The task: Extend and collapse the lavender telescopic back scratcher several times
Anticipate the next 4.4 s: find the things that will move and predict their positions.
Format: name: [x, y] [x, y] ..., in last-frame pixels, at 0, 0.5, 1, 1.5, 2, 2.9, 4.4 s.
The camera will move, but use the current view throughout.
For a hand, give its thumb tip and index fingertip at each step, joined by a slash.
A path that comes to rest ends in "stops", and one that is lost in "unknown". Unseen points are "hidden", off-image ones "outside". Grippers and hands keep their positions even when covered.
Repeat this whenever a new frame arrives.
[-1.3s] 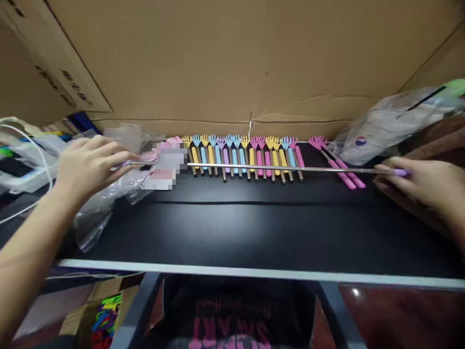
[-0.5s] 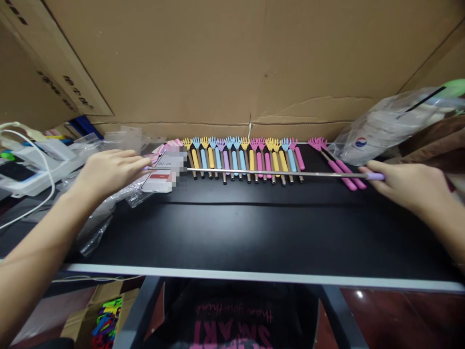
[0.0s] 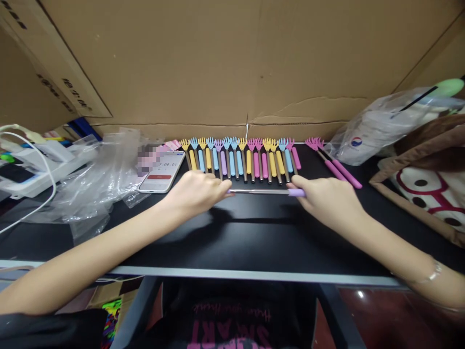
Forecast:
lavender telescopic back scratcher: [258, 192] [263, 191] [271, 168] [259, 170] [258, 181] [259, 171] [263, 191]
left hand: [227, 189]/[215, 191] [237, 188]/[227, 190] [158, 159]/[150, 163] [114, 157]/[106, 164] [151, 171]/[147, 173] [184, 164]/[172, 168] [239, 188]/[230, 190]
right hand: [293, 187]/[299, 190] [282, 187]/[287, 191] [364, 173]/[381, 178] unknown

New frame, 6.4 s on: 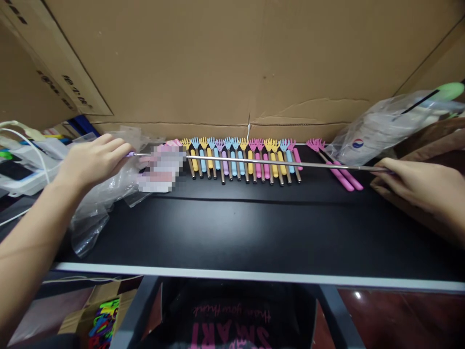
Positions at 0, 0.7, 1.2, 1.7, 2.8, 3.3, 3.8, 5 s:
lavender telescopic back scratcher: [256, 162] [262, 190] [264, 160] [256, 161] [263, 188] [255, 179] [258, 184] [259, 153]
left hand: [129, 153]/[125, 158] [236, 185]/[225, 189] [146, 150]/[136, 155] [133, 152]/[130, 153] [237, 182]/[225, 189] [214, 178]/[202, 178] [230, 180]/[219, 185] [147, 147]/[129, 153]
right hand: [376, 179]/[376, 177] [280, 191]/[282, 193] [371, 175]/[383, 173] [366, 169]/[376, 173] [281, 189]/[288, 192] [299, 183]/[312, 184] [288, 184]/[300, 189] [370, 164]/[383, 168]

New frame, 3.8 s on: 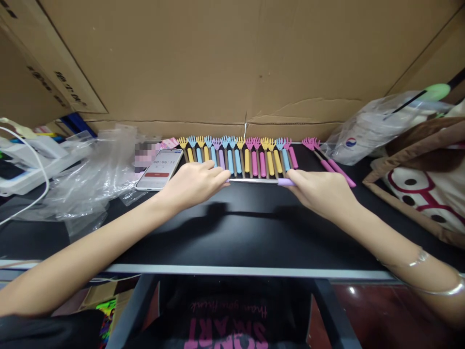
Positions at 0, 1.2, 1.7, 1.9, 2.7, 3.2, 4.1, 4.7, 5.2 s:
lavender telescopic back scratcher: [254, 181] [255, 152] [252, 154] [252, 159] [255, 187] [254, 173] [254, 163] [242, 163] [247, 164]
left hand: [227, 178]/[215, 182] [143, 145]/[125, 151] [120, 145]/[111, 148] [132, 152]/[129, 154] [231, 184]/[217, 187] [187, 172]/[173, 175] [129, 158]/[125, 162] [126, 159]/[127, 161] [130, 163]/[131, 157]
right hand: [283, 181]/[295, 186] [362, 162]/[375, 166] [382, 163]/[387, 167] [371, 169]/[378, 171] [277, 184]/[283, 191] [320, 175]/[336, 179] [377, 171]/[383, 174] [351, 168]/[349, 168] [364, 170]/[361, 167]

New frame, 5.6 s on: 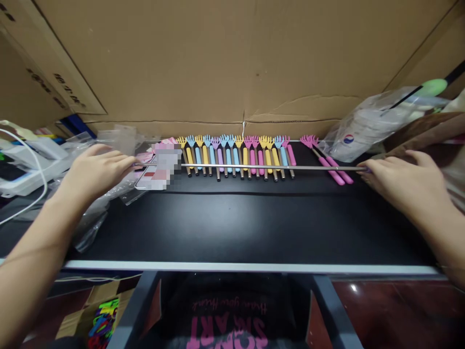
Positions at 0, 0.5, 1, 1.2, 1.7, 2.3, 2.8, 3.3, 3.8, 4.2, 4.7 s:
lavender telescopic back scratcher: [248, 167] [254, 178] [256, 188] [255, 178] [256, 162] [250, 156] [249, 157] [251, 170] [258, 181] [262, 184] [256, 160]
left hand: [135, 163]/[135, 163] [200, 175]/[188, 179] [237, 189]/[224, 190] [222, 176]/[208, 180] [155, 156]/[151, 163] [113, 152]/[110, 159] [119, 155]/[122, 154] [179, 167]/[176, 168] [232, 177]/[219, 182] [237, 176]/[236, 178] [170, 152]/[168, 158]
right hand: [363, 169]/[364, 170] [307, 179]/[308, 182] [271, 187]/[273, 191] [288, 179]/[293, 179] [349, 165]/[359, 169] [381, 162]/[383, 164] [376, 165]/[374, 165] [321, 174]/[324, 176] [278, 180]/[285, 184] [272, 181]/[271, 181] [338, 159]/[342, 165]

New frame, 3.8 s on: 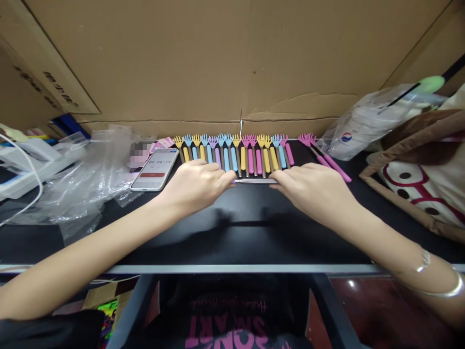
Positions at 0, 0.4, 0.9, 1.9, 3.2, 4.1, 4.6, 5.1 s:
lavender telescopic back scratcher: [256, 181] [260, 184] [253, 160] [248, 162] [248, 168] [259, 188] [251, 176] [252, 183]
left hand: [229, 177]/[216, 182] [234, 176]/[233, 179] [166, 153]/[164, 158] [142, 160]/[147, 160] [160, 166]/[162, 170] [234, 185]/[227, 184] [226, 171]/[217, 176] [227, 178]/[218, 180]
right hand: [276, 180]/[283, 183] [270, 181]/[269, 181] [336, 157]/[340, 164] [351, 169]/[347, 166] [338, 168]/[334, 174] [265, 188]/[265, 187] [279, 179]/[278, 177] [266, 185]/[267, 182]

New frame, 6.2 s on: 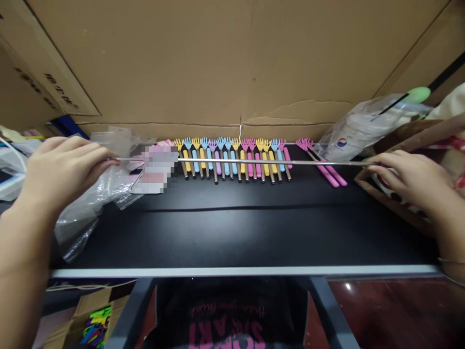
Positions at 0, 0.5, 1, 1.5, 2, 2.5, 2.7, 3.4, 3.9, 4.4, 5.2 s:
lavender telescopic back scratcher: [243, 161] [243, 167] [242, 164] [253, 175] [257, 188] [258, 175] [257, 164] [241, 164] [241, 163] [238, 166] [231, 163]
left hand: [112, 161]/[119, 166] [120, 166]/[119, 173] [124, 160]/[119, 165] [205, 171]/[194, 176] [242, 189]/[228, 189] [221, 172]/[217, 174] [191, 162]/[194, 165] [117, 164]/[119, 164] [117, 162]/[117, 161] [107, 163]/[105, 163] [91, 150]/[66, 141]
right hand: [366, 169]/[364, 169] [355, 179]/[366, 176] [352, 173]/[357, 175] [293, 178]/[298, 181] [269, 187]/[277, 188] [284, 176]/[289, 175] [315, 167]/[319, 167] [359, 170]/[358, 172] [364, 170]/[362, 168] [369, 170]/[374, 161] [374, 157]/[390, 152]

